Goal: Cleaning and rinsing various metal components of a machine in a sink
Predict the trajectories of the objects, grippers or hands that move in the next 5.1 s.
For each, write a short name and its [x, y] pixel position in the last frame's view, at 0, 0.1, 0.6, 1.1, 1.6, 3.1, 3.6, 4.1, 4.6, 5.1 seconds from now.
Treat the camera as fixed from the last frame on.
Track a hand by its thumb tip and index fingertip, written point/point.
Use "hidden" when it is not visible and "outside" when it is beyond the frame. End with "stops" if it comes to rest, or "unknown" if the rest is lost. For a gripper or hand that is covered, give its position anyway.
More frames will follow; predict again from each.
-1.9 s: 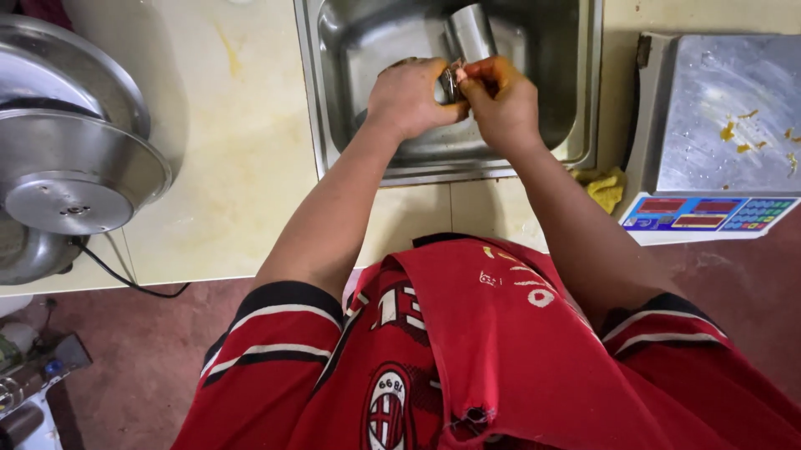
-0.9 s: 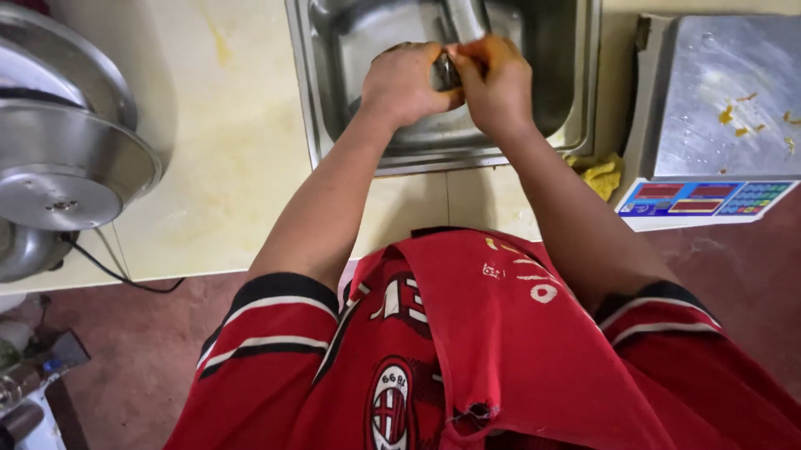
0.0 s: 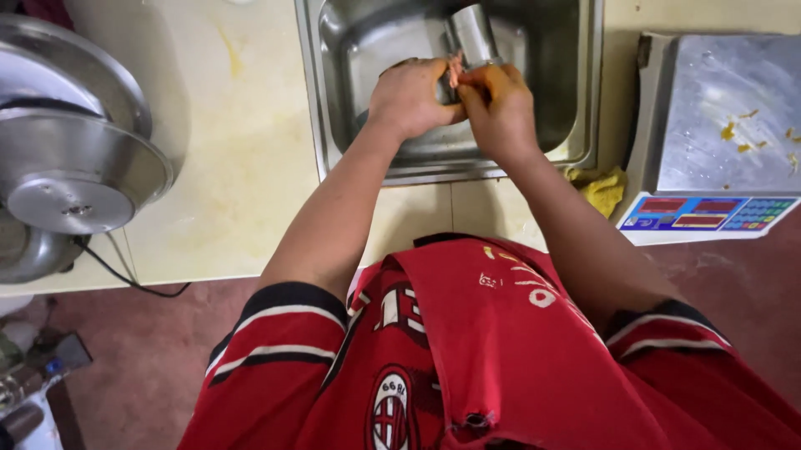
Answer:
pink strip of string: [454, 70] [459, 72] [464, 68] [460, 65] [464, 69] [482, 83] [466, 93] [462, 94] [480, 79] [447, 80]
left hand: [467, 111]/[448, 90] [465, 108]/[444, 88] [467, 108]/[451, 79] [470, 106]/[443, 88] [468, 106]/[439, 90] [471, 112]/[449, 79] [466, 113]/[447, 81] [462, 111]/[449, 78] [470, 137]/[456, 68] [464, 130]/[445, 92]
right hand: [469, 90]/[464, 82] [469, 92]/[464, 85] [486, 77]/[486, 73] [472, 67]/[470, 60] [465, 72]/[467, 70] [487, 87]/[488, 77] [464, 98]/[469, 91] [471, 101]/[457, 94] [500, 89]/[488, 75] [450, 93]/[449, 83]

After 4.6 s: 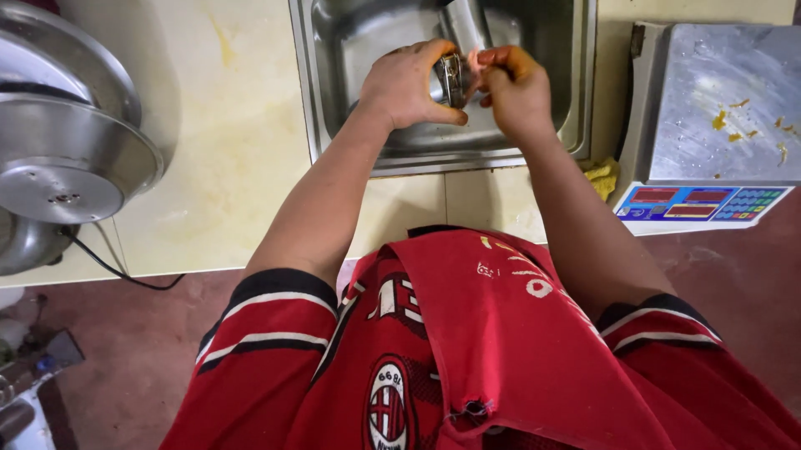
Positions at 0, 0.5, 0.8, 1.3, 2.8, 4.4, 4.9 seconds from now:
perforated metal machine cover with spout: [442, 79] [429, 81] [428, 82] [439, 81] [442, 83] [450, 59] [464, 56]
pink strip of string: [474, 64] [443, 62] [438, 60] [452, 75] [444, 59] outside outside
left hand: [464, 124]/[450, 54] [458, 116]/[439, 77] [451, 112]/[440, 76] [459, 122]/[447, 84] [464, 118]/[440, 73] [465, 88]/[448, 53] [469, 47]/[440, 63]
right hand: [494, 75]/[482, 61] [444, 78]/[443, 68] [439, 69]/[450, 58] [467, 95]/[475, 85] [449, 61]/[441, 54] unknown

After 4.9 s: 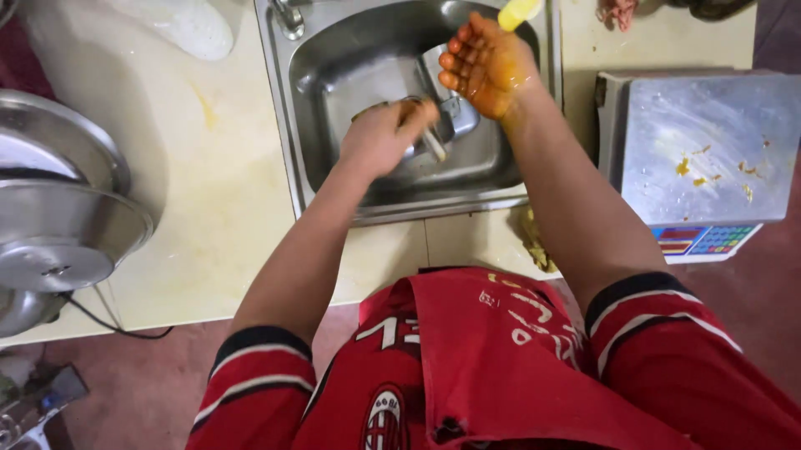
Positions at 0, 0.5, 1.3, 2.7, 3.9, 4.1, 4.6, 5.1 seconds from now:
perforated metal machine cover with spout: [436, 117] [456, 108] [427, 91] [453, 82] [461, 84] [453, 89] [436, 108] [443, 99]
left hand: [438, 113]/[414, 121] [506, 42]/[470, 76] outside/[431, 18] [503, 13]/[496, 17] [451, 15]/[429, 51] [472, 13]/[450, 37] [484, 25]/[485, 32] [444, 9]/[454, 6]
right hand: [471, 13]/[464, 36] [510, 63]/[507, 43] [481, 56]/[476, 50] [508, 16]/outside [544, 69]/[524, 69] [533, 94]/[508, 84] [519, 73]/[491, 79] [527, 80]/[502, 88]

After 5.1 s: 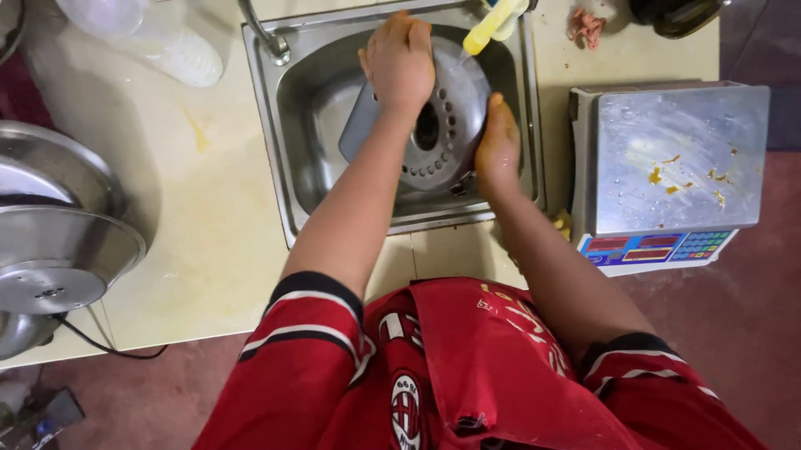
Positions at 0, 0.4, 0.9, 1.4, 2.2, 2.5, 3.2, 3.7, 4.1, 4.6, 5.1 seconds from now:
perforated metal machine cover with spout: [423, 116] [424, 116] [438, 121] [428, 116] [395, 127] [394, 157] [481, 135] [512, 99] [445, 64] [385, 65] [391, 94]
left hand: [420, 34]/[430, 30] [442, 38]/[450, 35] [405, 38]/[402, 47] [353, 113]/[367, 135] [319, 195]/[333, 198] [306, 197]/[287, 197] [419, 95]/[436, 100] [462, 33]/[457, 36] [407, 45]/[404, 18] [352, 90]/[322, 51] [349, 129]/[314, 71]
right hand: [502, 97]/[479, 105] [504, 100]/[481, 104] [519, 108]/[498, 119] [504, 77]/[495, 82] [467, 22]/[440, 55] [487, 100]/[460, 102] [538, 195]/[586, 90] [587, 132]/[613, 88] [535, 47]/[549, 29] [462, 45]/[462, 45] [443, 49]/[440, 54]

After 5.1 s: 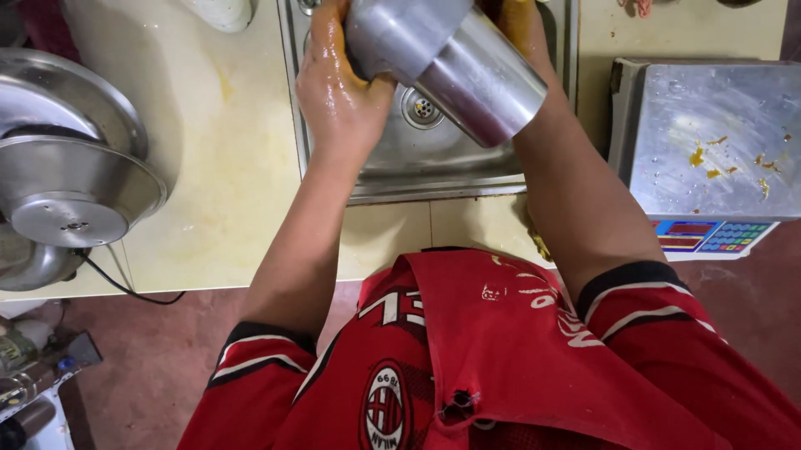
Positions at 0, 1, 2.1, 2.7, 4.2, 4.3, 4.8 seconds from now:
perforated metal machine cover with spout: [425, 44] [439, 79] [456, 51] [441, 71] [475, 102] [469, 93] [466, 83]
left hand: [379, 77]/[349, 6] [411, 107]/[375, 78] [548, 32]/[520, 24] [463, 66]/[429, 10] [507, 31]/[488, 3] [484, 5]/[487, 41] [478, 10]/[481, 48]
right hand: outside/[480, 6] [501, 65]/[505, 50] [540, 15]/outside outside [525, 20]/[490, 40] [500, 29]/[488, 31] [490, 15]/outside

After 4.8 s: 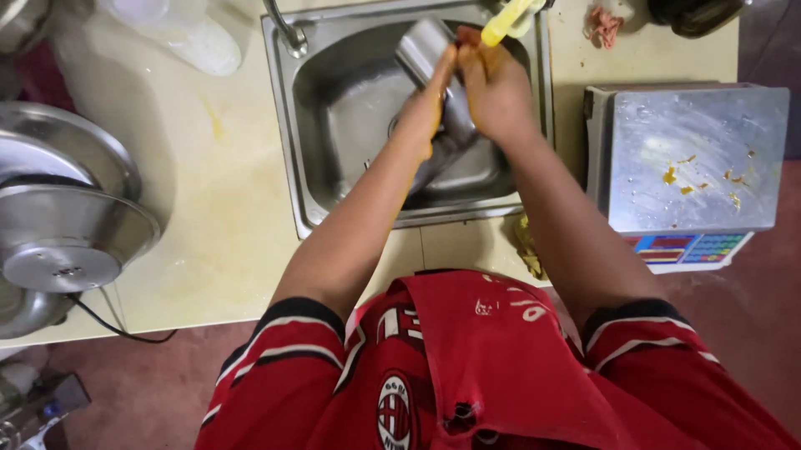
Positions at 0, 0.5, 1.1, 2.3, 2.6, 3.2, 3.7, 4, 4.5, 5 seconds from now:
perforated metal machine cover with spout: [448, 115] [415, 99] [399, 108] [419, 76] [381, 70] [421, 83] [440, 55] [408, 50] [428, 110] [424, 134]
left hand: [453, 51]/[460, 82] [318, 42]/[368, 42] [243, 103]/[301, 63] [395, 114]/[390, 101] [371, 97]/[361, 84] [382, 95]/[388, 97] [432, 93]/[432, 85] [404, 92]/[391, 83] [400, 127]/[390, 117] [383, 118]/[383, 121]
right hand: [466, 53]/[458, 37] [481, 82]/[481, 68] [497, 37]/[466, 64] [504, 1]/[497, 4] [453, 9]/[451, 18] [487, 43]/[502, 35] [498, 8]/outside [468, 1]/outside [503, 80]/[521, 73] [511, 140]/[512, 132]

